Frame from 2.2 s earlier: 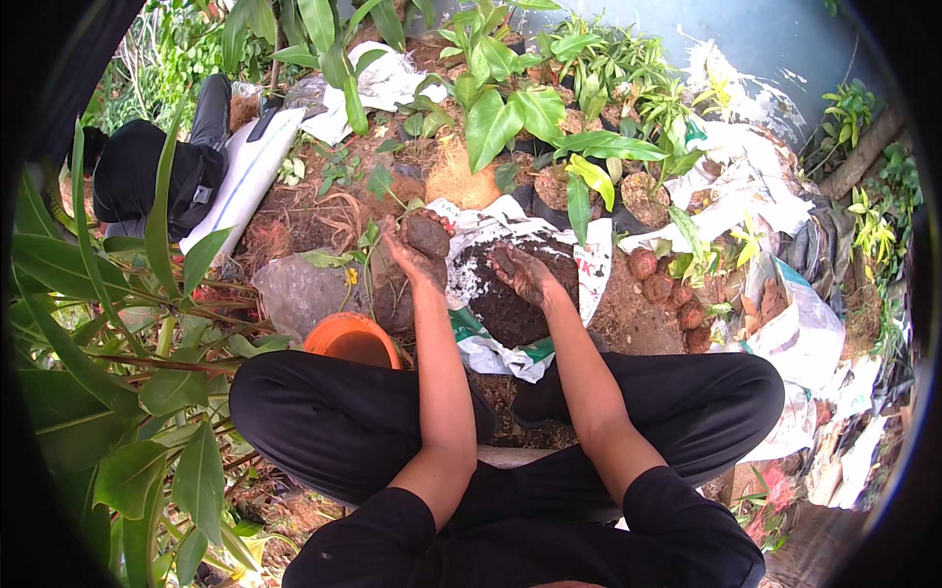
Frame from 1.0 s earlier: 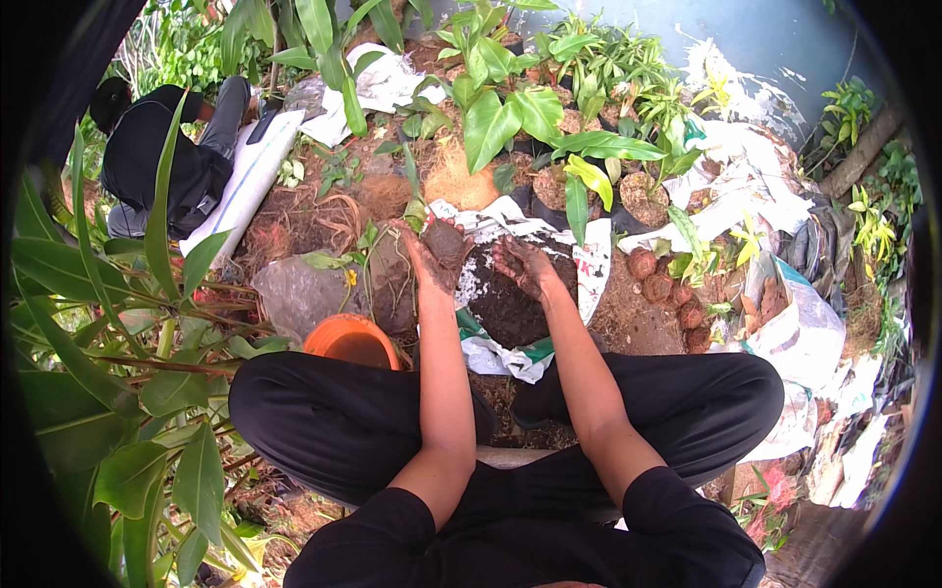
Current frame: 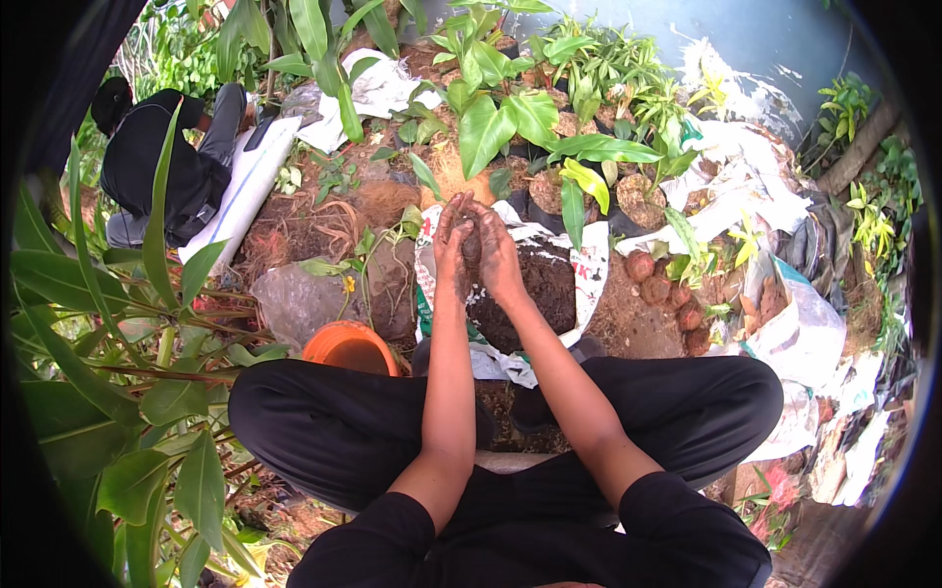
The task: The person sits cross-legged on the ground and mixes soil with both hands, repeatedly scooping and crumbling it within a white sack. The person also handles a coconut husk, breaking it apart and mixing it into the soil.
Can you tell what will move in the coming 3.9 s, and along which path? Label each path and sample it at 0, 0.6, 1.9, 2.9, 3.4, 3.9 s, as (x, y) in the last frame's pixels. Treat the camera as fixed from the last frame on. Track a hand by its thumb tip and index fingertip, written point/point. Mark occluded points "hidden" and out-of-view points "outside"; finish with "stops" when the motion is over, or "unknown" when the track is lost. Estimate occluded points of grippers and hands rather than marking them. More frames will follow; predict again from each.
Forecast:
soil ball with leafy seedling: (469, 243) (468, 239) (489, 232) (493, 236) (486, 241) (483, 232)
left hand: (462, 221)/(460, 197) (441, 218)/(475, 207) (429, 238)/(459, 197) (436, 240)/(479, 208) (434, 224)/(486, 205) (417, 221)/(465, 197)
right hand: (491, 219)/(475, 209) (496, 223)/(485, 196) (501, 196)/(488, 198) (490, 206)/(489, 217) (476, 223)/(476, 218) (479, 206)/(478, 206)

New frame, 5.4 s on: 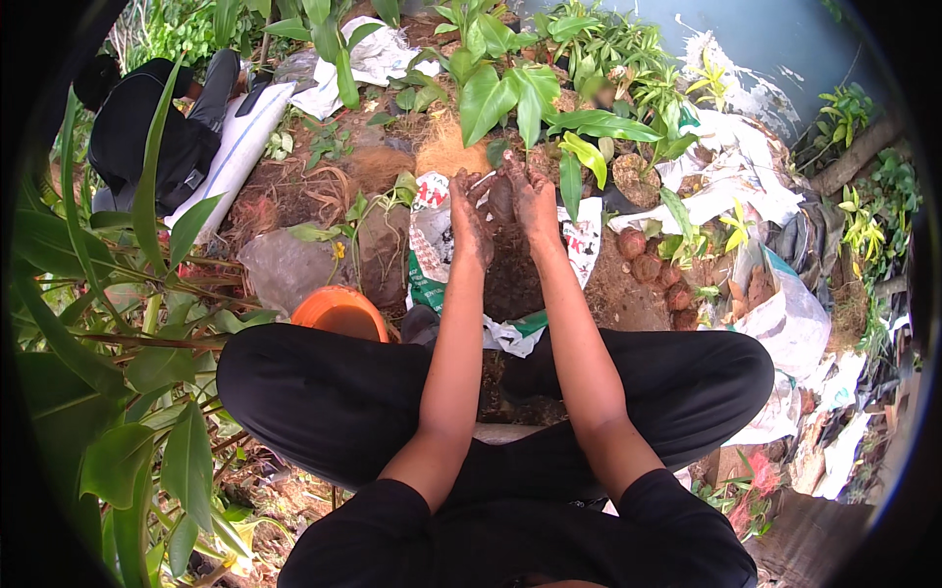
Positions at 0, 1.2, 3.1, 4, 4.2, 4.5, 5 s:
soil ball with leafy seedling: (495, 201) (410, 205) (420, 201) (457, 195) (468, 197) (466, 193) (474, 194)
left hand: (449, 174)/(485, 173) (361, 192)/(410, 183) (375, 182)/(424, 175) (427, 162)/(464, 169) (440, 160)/(474, 170) stops
right hand: (507, 161)/(503, 172) (476, 299)/(469, 270) (499, 318)/(479, 306) (520, 221)/(510, 221) (517, 219)/(506, 218) (521, 205)/(512, 225) (500, 213)/(490, 228)

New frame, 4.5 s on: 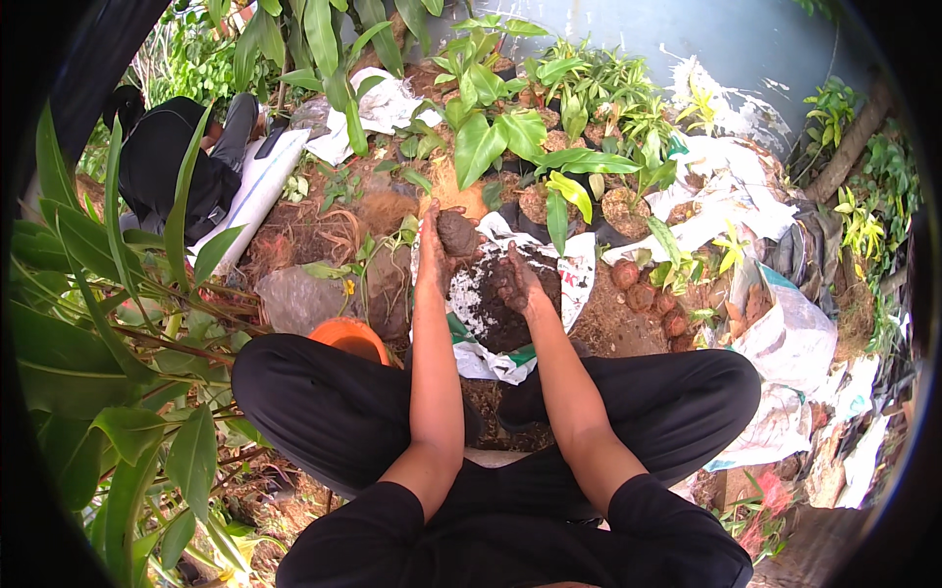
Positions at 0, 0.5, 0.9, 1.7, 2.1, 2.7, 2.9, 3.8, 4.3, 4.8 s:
soil ball with leafy seedling: (456, 232) (464, 232) (456, 234) (462, 234) (462, 235) (459, 237) (458, 238) (464, 243) (476, 241) (488, 245)
small clump of dark soil: (505, 276) (496, 277) (502, 273) (507, 260) (502, 256) (504, 251) (504, 249) (510, 239) (508, 222) hidden
left hand: (432, 201)/(464, 210) (438, 203)/(467, 210) (434, 204)/(461, 212) (437, 205)/(465, 213) (438, 206)/(463, 214) (436, 206)/(462, 215) (436, 207)/(462, 215) (435, 213)/(469, 225) (447, 217)/(473, 220) (477, 222)/(488, 225)
right hand: (512, 243)/(505, 262) (494, 251)/(486, 266) (500, 252)/(491, 257) (499, 254)/(493, 248) (506, 239)/(492, 244) (500, 253)/(497, 241) (502, 250)/(497, 239) (539, 221)/(507, 219) (522, 212)/(509, 203) (500, 230)/(497, 215)

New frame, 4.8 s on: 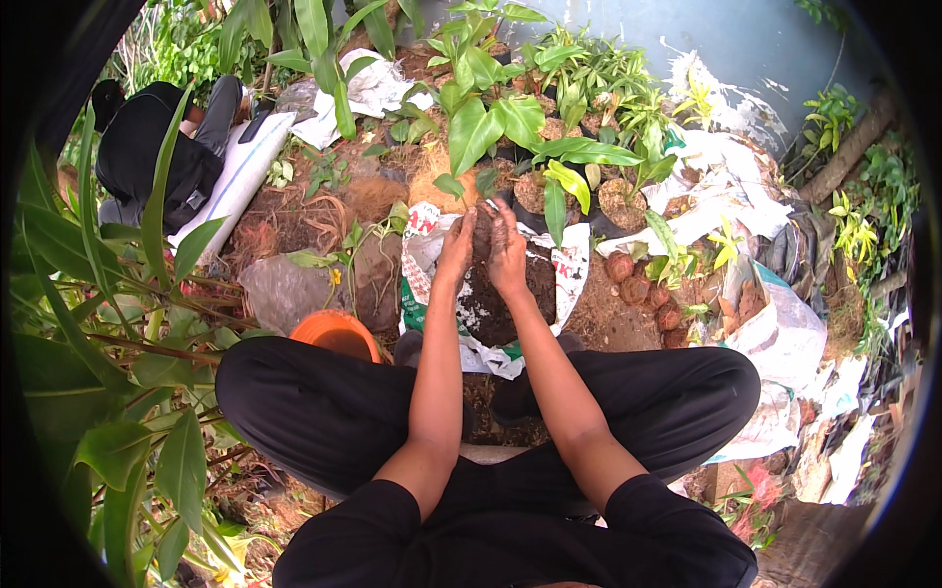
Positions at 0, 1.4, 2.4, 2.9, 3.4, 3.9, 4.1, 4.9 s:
left hand: (470, 211)/(480, 214) (451, 203)/(481, 189) (435, 206)/(472, 191) (466, 202)/(496, 191) (457, 217)/(495, 201) (443, 224)/(476, 210) (437, 222)/(474, 209) (428, 224)/(460, 210)
right hand: (495, 220)/(492, 204) (483, 199)/(487, 189) (488, 197)/(490, 199) (483, 201)/(482, 200) (483, 205)/(485, 210) (476, 208)/(471, 221) (484, 201)/(478, 217) (490, 194)/(478, 209)

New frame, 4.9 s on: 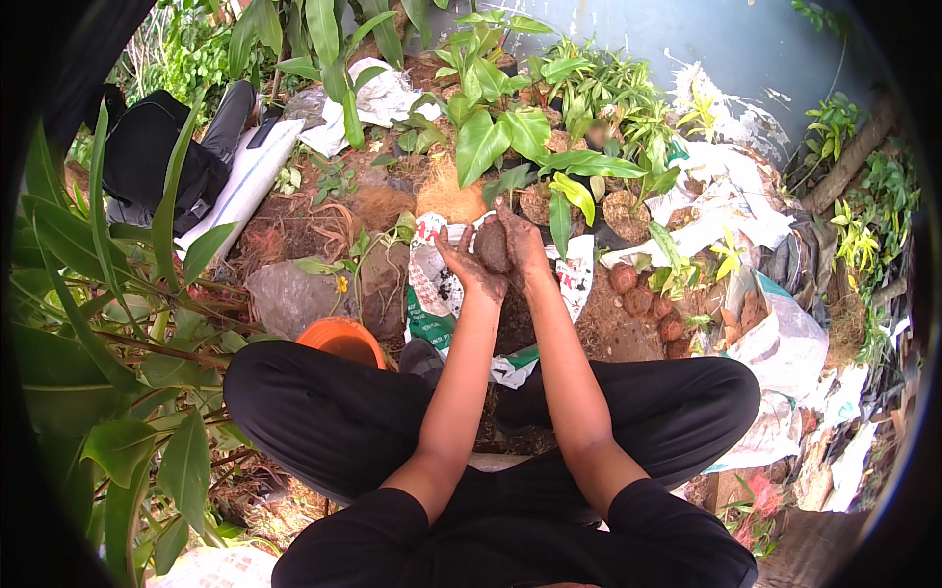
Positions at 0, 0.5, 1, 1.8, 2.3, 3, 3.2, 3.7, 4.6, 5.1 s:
soil ball with leafy seedling: (493, 245) (486, 250) (489, 244) (494, 247) (492, 244) (497, 251) (510, 244) (463, 246) (429, 247) (425, 247)
left hand: (438, 233)/(470, 220) (448, 232)/(480, 218) (450, 222)/(488, 209) (456, 218)/(499, 207) (434, 238)/(479, 211) (452, 226)/(493, 216) (467, 210)/(511, 208) (413, 225)/(456, 218) (382, 230)/(425, 222) (377, 234)/(407, 222)
right hand: (500, 206)/(488, 220) (489, 213)/(475, 222) (485, 222)/(481, 214) (484, 228)/(479, 217) (485, 221)/(486, 221) (486, 219)/(485, 225) (499, 210)/(510, 210) (502, 242)/(518, 235) (522, 294)/(514, 276) (509, 346)/(493, 326)

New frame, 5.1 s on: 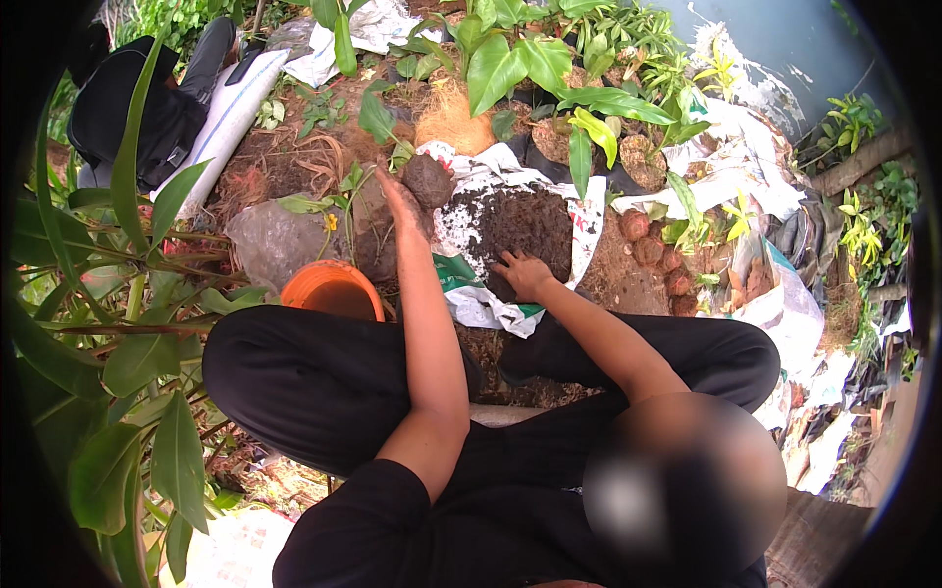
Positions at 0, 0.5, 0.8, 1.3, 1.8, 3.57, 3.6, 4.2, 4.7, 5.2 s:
soil ball with leafy seedling: (427, 181) (429, 178) (417, 183) (405, 190) (412, 188) (453, 182) (452, 184) (474, 191) stops
left hand: (373, 166)/(406, 152) (374, 161)/(411, 151) (364, 166)/(402, 154) (355, 170)/(391, 160) (358, 166)/(384, 159) (420, 144)/(459, 153) (418, 145)/(456, 154) (452, 153)/(470, 158) (427, 154)/(458, 158) (448, 149)/(479, 166)
right hand: (512, 289)/(494, 266) (507, 260)/(498, 251) (482, 232)/(481, 215) (448, 231)/(464, 194) (471, 288)/(454, 267) (504, 220)/(512, 216) (499, 222)/(504, 219) (511, 217)/(519, 224) (506, 225)/(507, 224) (517, 214)/(528, 217)

